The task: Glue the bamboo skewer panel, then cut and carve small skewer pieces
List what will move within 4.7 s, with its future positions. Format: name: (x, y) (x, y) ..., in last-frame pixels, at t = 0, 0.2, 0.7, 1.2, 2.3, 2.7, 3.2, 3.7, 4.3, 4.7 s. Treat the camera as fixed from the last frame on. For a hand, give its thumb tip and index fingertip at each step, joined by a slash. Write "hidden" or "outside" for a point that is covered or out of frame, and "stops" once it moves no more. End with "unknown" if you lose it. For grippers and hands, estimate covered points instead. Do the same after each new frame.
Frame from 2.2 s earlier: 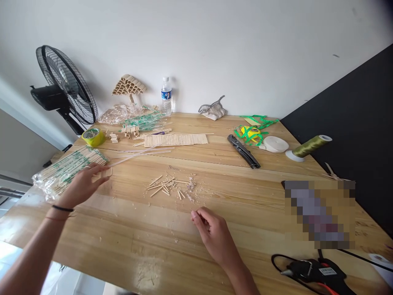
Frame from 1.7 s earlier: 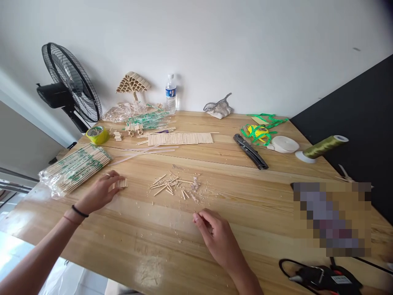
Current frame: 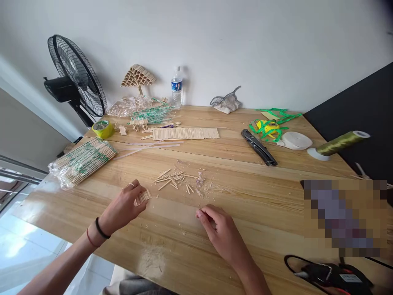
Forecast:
small glued bamboo skewer panel: (142, 197) (128, 204) (158, 192) (136, 233) (146, 159) (147, 162) stops
left hand: (146, 198)/(145, 195) (136, 206)/(137, 200) (160, 193)/(159, 192) (143, 232)/(142, 230) (149, 161)/(148, 157) (150, 163)/(150, 159) stops
right hand: (198, 210)/(200, 224) (198, 210)/(201, 224) (199, 209)/(201, 223) (199, 210)/(200, 224) (158, 225)/(156, 229) (161, 223)/(157, 231) (158, 223)/(156, 231) (160, 223)/(156, 229) (177, 206)/(169, 213) (188, 178)/(185, 178)

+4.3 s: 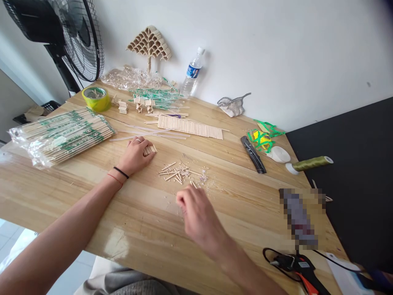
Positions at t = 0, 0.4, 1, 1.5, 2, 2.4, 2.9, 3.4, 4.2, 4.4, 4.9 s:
right hand: (188, 203)/(179, 210) (198, 175)/(194, 175) (159, 220)/(158, 226) (158, 217)/(152, 226) (201, 173)/(199, 177) (192, 218)/(187, 219) (188, 224)/(188, 233) (207, 200)/(201, 206) (214, 183)/(213, 179) (214, 184)/(210, 185) (186, 229)/(185, 218)

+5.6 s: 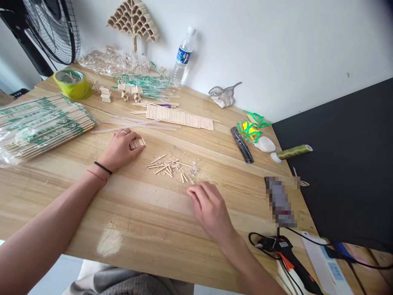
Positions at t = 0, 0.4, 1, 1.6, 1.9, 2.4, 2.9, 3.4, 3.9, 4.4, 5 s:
right hand: (193, 192)/(188, 198) (196, 176)/(195, 179) (168, 208)/(167, 211) (179, 186)/(177, 193) (182, 184)/(179, 187) (159, 196)/(158, 203) (197, 177)/(190, 178) (181, 179)/(175, 181) (155, 190)/(155, 194) (168, 184)/(163, 188) (195, 173)/(195, 177)

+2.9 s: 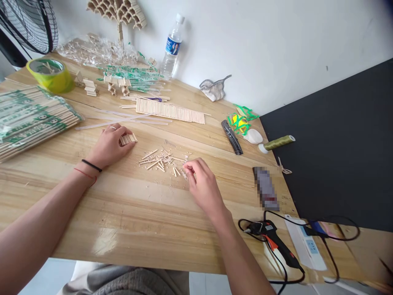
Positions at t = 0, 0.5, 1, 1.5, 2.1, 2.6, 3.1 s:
right hand: (189, 170)/(181, 171) (173, 172)/(167, 175) (147, 186)/(147, 189) (159, 178)/(155, 183) (186, 166)/(187, 170) (190, 167)/(191, 175) (188, 168)/(188, 178)

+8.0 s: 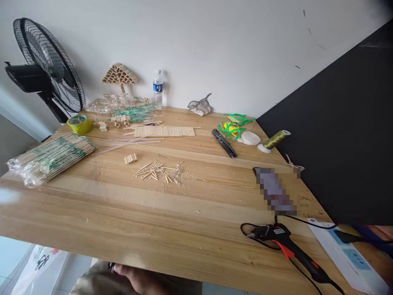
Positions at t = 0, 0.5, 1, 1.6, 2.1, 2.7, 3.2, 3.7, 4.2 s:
small round black device: (111, 265) (114, 268) (103, 268) (104, 271) (107, 268) (105, 270) (108, 268) stops
right hand: (113, 268)/(114, 258) (116, 265)/(119, 280) (119, 261)/(118, 272) (118, 263)/(118, 281) unknown

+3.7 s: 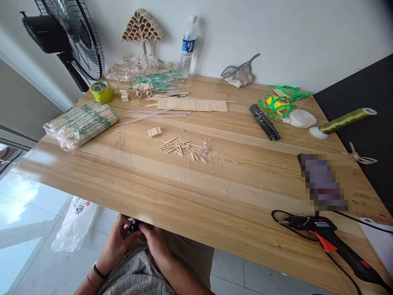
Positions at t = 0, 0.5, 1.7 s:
small round black device: (134, 225) (135, 223) (121, 224)
left hand: (139, 231)/(132, 226) (134, 225)/(132, 218) (116, 224)/(122, 215)
right hand: (139, 220)/(139, 217) (145, 220)/(148, 230) (136, 224)/(138, 230)

